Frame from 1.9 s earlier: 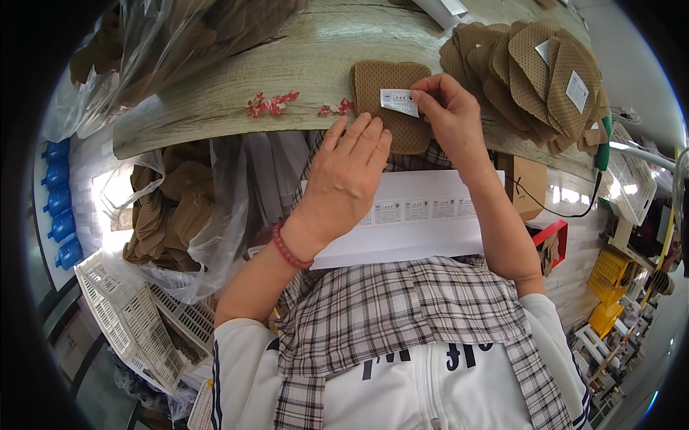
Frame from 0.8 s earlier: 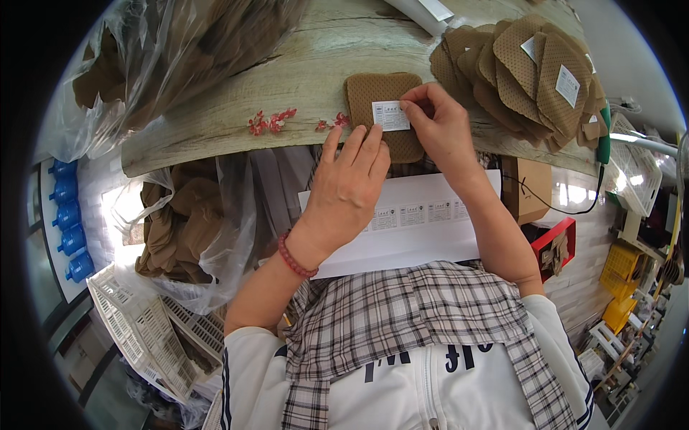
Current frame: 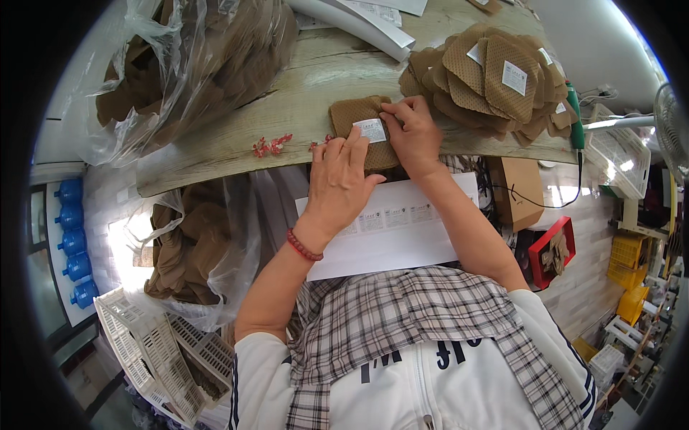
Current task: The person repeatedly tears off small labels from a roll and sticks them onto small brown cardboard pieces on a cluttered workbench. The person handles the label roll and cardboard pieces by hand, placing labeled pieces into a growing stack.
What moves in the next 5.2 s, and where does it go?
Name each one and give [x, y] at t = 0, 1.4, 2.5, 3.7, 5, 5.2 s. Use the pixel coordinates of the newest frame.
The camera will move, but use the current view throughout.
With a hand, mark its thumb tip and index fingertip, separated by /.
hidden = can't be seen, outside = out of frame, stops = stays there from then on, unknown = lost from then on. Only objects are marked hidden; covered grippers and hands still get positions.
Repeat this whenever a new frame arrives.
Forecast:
brown mesh pad: [365, 133] [473, 56] hidden hidden hidden hidden
small white printed label: [369, 130] [481, 56] hidden hidden hidden hidden
small white printed label: [451, 210] [451, 210] [468, 205] [464, 210] [473, 214] [470, 216]
left hand: [378, 180]/[368, 141] [364, 161]/[358, 122] [303, 225]/[292, 210] [295, 221]/[285, 211] [281, 226]/[279, 223] [298, 231]/[295, 218]
right hand: [383, 115]/[385, 109] [513, 56]/[520, 45] [471, 205]/[472, 180] [468, 212]/[484, 184] [479, 213]/[473, 184] [476, 216]/[471, 186]

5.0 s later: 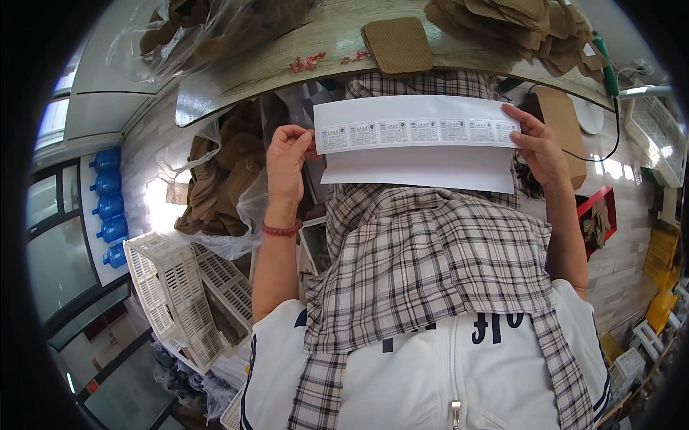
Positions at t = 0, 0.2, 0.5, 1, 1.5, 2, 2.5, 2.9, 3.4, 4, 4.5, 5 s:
white backing sheet with labels: [416, 141] [416, 140] [419, 140] [408, 152] [386, 146] [380, 143] [381, 135] [382, 135] [374, 145] [335, 130] stops
small white printed label: [505, 132] [502, 134] [501, 133] [475, 121] [445, 107] [428, 104] [423, 107] [422, 110] [425, 114] [426, 55] [418, 64] [416, 67]
left hand: [309, 135]/[307, 133] [325, 140]/[323, 127] [319, 146]/[317, 123] [311, 159]/[310, 151] [357, 116]/[359, 103] [390, 103]/[388, 102] [392, 97]/[391, 97] [394, 98]/[393, 100] [397, 103]/[396, 105] [405, 96]/[404, 95] [400, 98]/[404, 94] [397, 102]/[400, 97]
right hand: [512, 134]/[504, 108] [508, 135]/[502, 107] [506, 135]/[502, 107] [487, 120]/[489, 111] [448, 105]/[450, 102] [424, 105]/[425, 96] [433, 93]/[430, 84] [436, 97]/[433, 88] [442, 113]/[438, 109] [432, 36]/[433, 36] [420, 43]/[423, 43] [419, 47]/[422, 45]

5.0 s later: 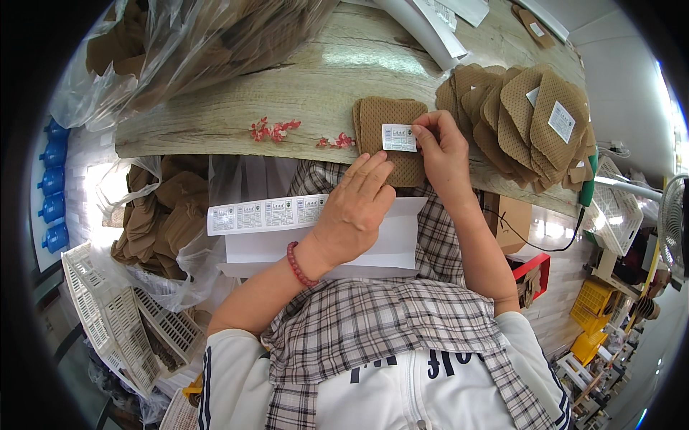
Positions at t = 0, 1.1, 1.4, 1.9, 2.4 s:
brown mesh pad: [393, 139] [393, 139] [388, 143] [390, 135] [478, 139]
small white printed label: [398, 138] [392, 144] [393, 142] [389, 134] [467, 121]
left hand: [377, 200]/[381, 195] [371, 200]/[373, 199] [372, 196]/[373, 196] [375, 187]/[374, 186] [372, 176]/[370, 172]
right hand: [415, 128]/[418, 127] [415, 132]/[421, 119] [416, 123]/[421, 114] [400, 122]/[425, 103] [484, 119]/[524, 89]

